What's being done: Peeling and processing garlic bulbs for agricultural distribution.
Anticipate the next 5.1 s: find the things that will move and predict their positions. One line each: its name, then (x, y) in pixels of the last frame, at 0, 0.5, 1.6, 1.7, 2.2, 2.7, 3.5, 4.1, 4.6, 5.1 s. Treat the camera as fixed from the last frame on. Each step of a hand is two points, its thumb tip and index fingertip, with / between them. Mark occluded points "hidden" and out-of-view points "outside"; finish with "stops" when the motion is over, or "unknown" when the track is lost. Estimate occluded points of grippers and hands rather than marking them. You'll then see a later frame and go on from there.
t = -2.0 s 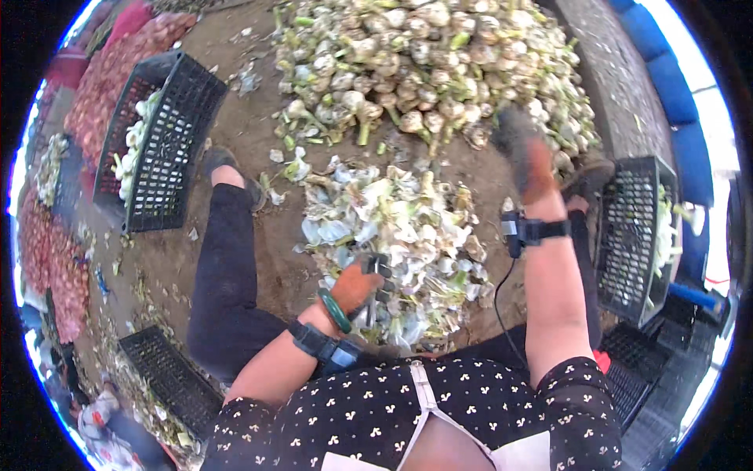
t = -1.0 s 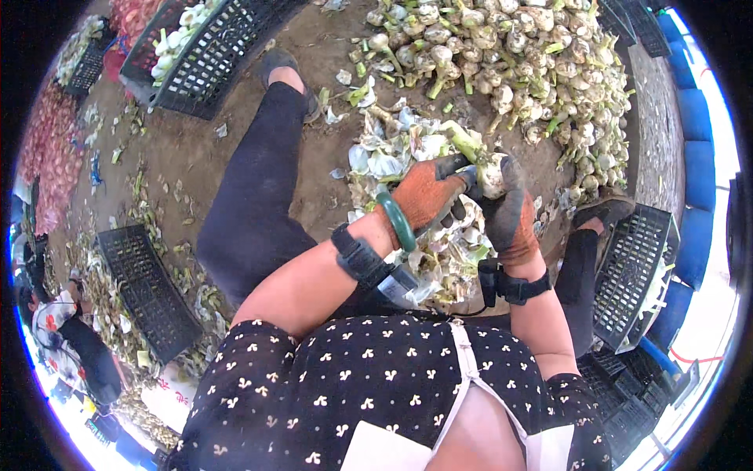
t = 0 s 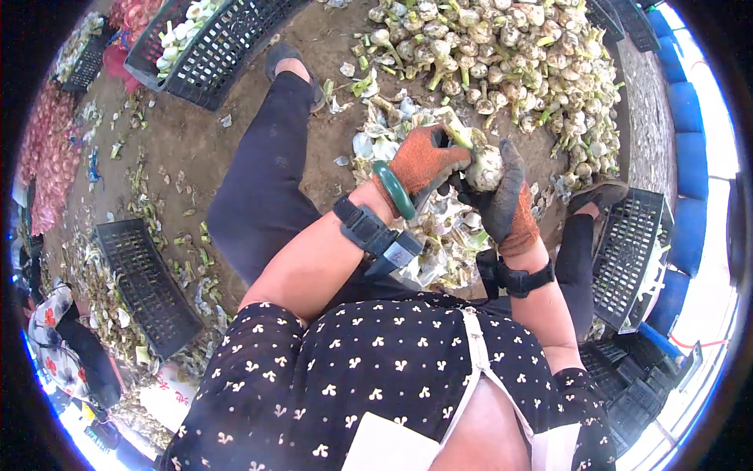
small metal knife: hidden hidden (400, 154) hidden hidden hidden hidden hidden (417, 264) (439, 202)
garlic bulb with long stalk: (484, 167) (489, 144) (489, 192) (488, 190) (483, 166) (472, 199) (469, 177) (487, 170) hidden hidden
garlic bulb with green stalk: hidden hidden hidden hidden hidden hidden hidden hidden (534, 117) (516, 111)
left hand: (469, 157)/(464, 152) (465, 153)/(471, 138) (391, 124)/(391, 125) (384, 126)/(380, 128) (463, 165)/(464, 144) (457, 178)/(457, 158) (463, 203)/(449, 155) (478, 189)/(478, 164) (416, 268)/(420, 263) (443, 205)/(442, 204)
right hand: (511, 143)/(472, 150) (524, 142)/(485, 130) (493, 143)/(468, 146) (504, 142)/(474, 146) (491, 166)/(477, 153) (485, 191)/(471, 177) (483, 165)/(482, 165) (493, 174)/(489, 147) (568, 118)/(569, 112) (510, 116)/(524, 115)

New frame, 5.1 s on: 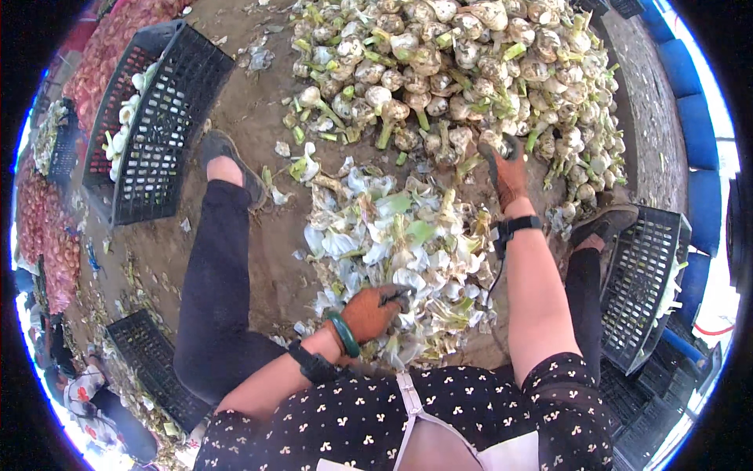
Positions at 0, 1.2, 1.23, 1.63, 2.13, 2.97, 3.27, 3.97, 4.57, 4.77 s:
small metal knife: (398, 296) (396, 275) (396, 276) hidden hidden hidden hidden (395, 338) (388, 291) (392, 278)
garlic bulb with green stalk: (491, 145) (430, 301) (427, 305) (431, 271) (424, 292) (413, 292) (385, 264) hidden hidden hidden
garlic bulb with long green stalk: hidden hidden hidden hidden hidden hidden hidden (515, 160) (489, 178) (482, 215)
left hand: (401, 302)/(403, 293) (409, 287)/(412, 261) (409, 291)/(415, 264) (404, 277)/(409, 260) (374, 268)/(374, 246) (417, 310)/(407, 257) (383, 293)/(395, 251) (398, 352)/(401, 338) (390, 300)/(393, 288) (395, 288)/(398, 277)
right hand: (485, 153)/(503, 144) (452, 266)/(426, 267) (447, 271)/(421, 271) (440, 273)/(427, 241) (457, 264)/(426, 256) (440, 281)/(418, 266) (426, 298)/(444, 239) (544, 172)/(544, 148) (487, 193)/(485, 174) (486, 227)/(496, 198)

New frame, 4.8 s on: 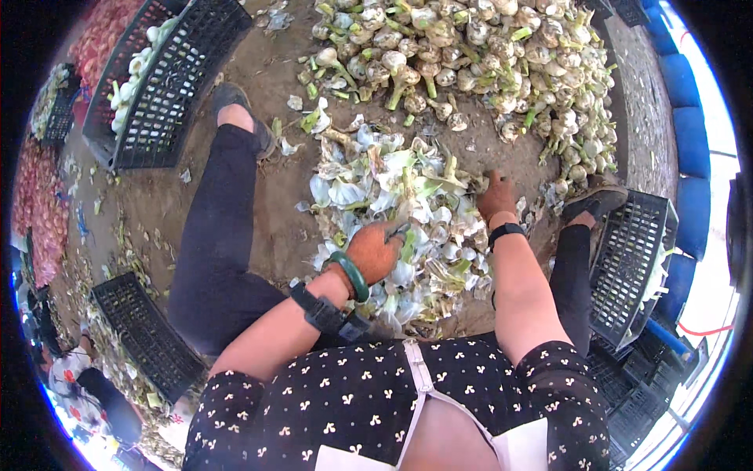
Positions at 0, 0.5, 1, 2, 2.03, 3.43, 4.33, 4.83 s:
small metal knife: (398, 230) (424, 215) (424, 231) hidden hidden hidden hidden hidden
garlic bulb with long green stalk: (480, 184) (447, 229) (436, 243) (450, 249) (455, 250) (440, 228) (414, 216) (429, 212)
left hand: (402, 238)/(403, 230) (427, 219)/(431, 220) (418, 246)/(424, 240) (367, 166)/(362, 164) (374, 172)/(366, 165) (431, 255)/(437, 222) (415, 246)/(393, 188) (422, 244)/(403, 188)
right hand: (483, 195)/(493, 170) (440, 237)/(452, 198) (436, 255)/(435, 219) (434, 234)/(441, 212) (447, 230)/(445, 212) (492, 203)/(492, 190) (455, 222)/(464, 208) (464, 213)/(487, 202)

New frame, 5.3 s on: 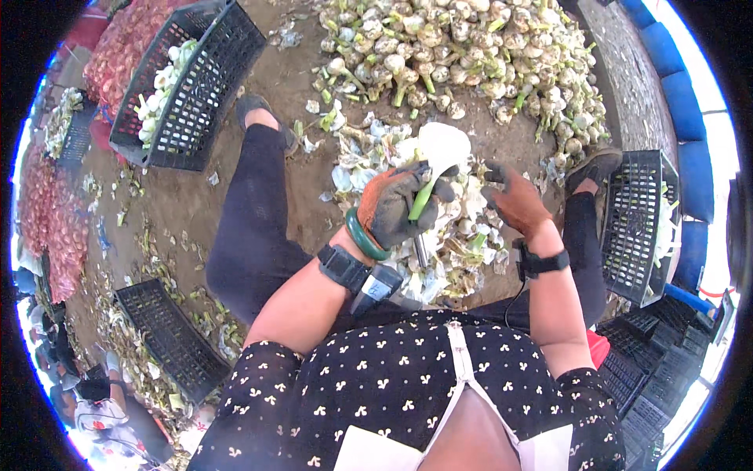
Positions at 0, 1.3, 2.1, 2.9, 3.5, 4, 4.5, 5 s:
small metal knife: (420, 248) (412, 219) (449, 195) hidden hidden hidden hidden (315, 127)
garlic bulb with stalk: hidden (513, 129) (466, 183) (481, 170) (473, 195) (457, 182) (451, 178) (244, 55)
left hand: (425, 173)/(444, 172) (420, 194)/(425, 190) (452, 176)/(456, 182) (453, 182)/(454, 167) (390, 150)/(387, 147) (437, 185)/(437, 168) (447, 205)/(437, 188) (328, 100)/(354, 98)
right hand: (486, 188)/(491, 168) (531, 121)/(515, 115) (469, 202)/(471, 163) (481, 165)/(463, 155) (482, 159)/(457, 174) (468, 183)/(455, 173) (469, 171)/(464, 168) (467, 175)/(470, 161)

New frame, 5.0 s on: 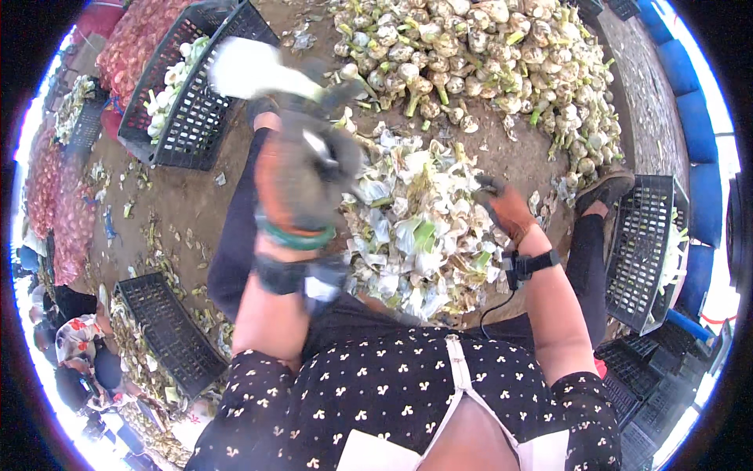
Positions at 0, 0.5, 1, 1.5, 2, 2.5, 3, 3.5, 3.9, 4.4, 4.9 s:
small metal knife: (318, 147) (394, 179) (433, 188) (431, 199) (422, 175) hidden hidden hidden hidden (354, 196) (396, 185)
garlic bulb with pale stalk: hidden (475, 131) (463, 187) (471, 194) (472, 186) (468, 188) (469, 197) (451, 225) (448, 191) (117, 77) (159, 91)
small garlic bulb: hidden hidden (456, 116) (456, 116) (456, 116) (456, 116) (456, 116) (456, 116) (456, 116) (456, 116) (443, 138)
left hand: (332, 120)/(360, 118) (390, 188)/(396, 180) (432, 194)/(439, 190) (435, 204)/(438, 201) (430, 186)/(427, 183) (435, 208)/(441, 191) (409, 195)/(396, 180) (430, 209)/(428, 189) (436, 223)/(434, 205) (348, 143)/(362, 154) (396, 191)/(401, 179)
right hand: (476, 195)/(480, 179) (468, 138)/(479, 127) (451, 204)/(451, 165) (454, 220)/(464, 182) (475, 195)/(457, 180) (477, 179)/(455, 180) (480, 178)/(452, 183) (448, 236)/(431, 222) (472, 188)/(469, 181) (461, 142)/(471, 124) (443, 150)/(447, 127)

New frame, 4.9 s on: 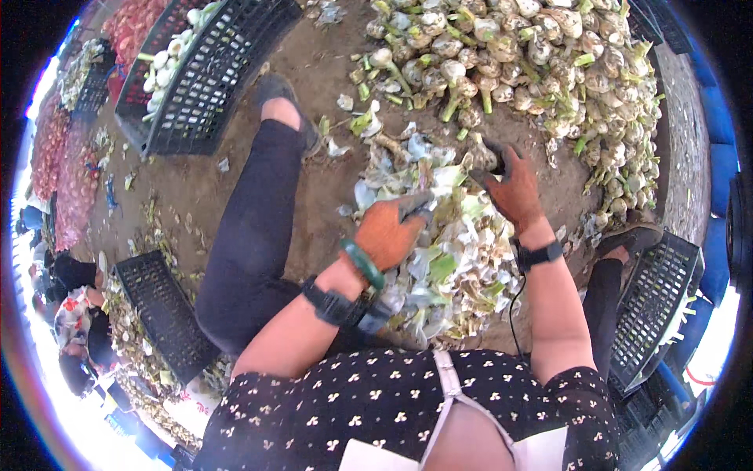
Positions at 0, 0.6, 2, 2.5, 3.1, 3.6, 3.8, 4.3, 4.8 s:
small metal knife: (424, 208) (456, 245) (393, 208) (393, 236) (389, 253) (420, 234) (424, 230) (436, 227) (486, 255)
small garlic bulb: (484, 157) (480, 247) (484, 282) (531, 154) hidden hidden hidden hidden hidden
dirty garlic bulb with short stalk: hidden hidden hidden hidden hidden (552, 91) (562, 114) (568, 179) (508, 270)
left hand: (422, 218)/(430, 201) (454, 255)/(466, 249) (396, 194)/(400, 180) (406, 207)/(404, 197) (401, 235)/(406, 223) (415, 245)/(428, 229) (425, 238)/(432, 226) (441, 238)/(446, 220) (482, 263)/(491, 252)
right hand: (482, 171)/(491, 144) (477, 265)/(479, 232) (494, 232)/(461, 245) (558, 131)/(544, 123) (551, 136)/(565, 135) (539, 97)/(567, 99) (549, 114)/(562, 114) (588, 187)/(576, 170) (499, 283)/(515, 241)

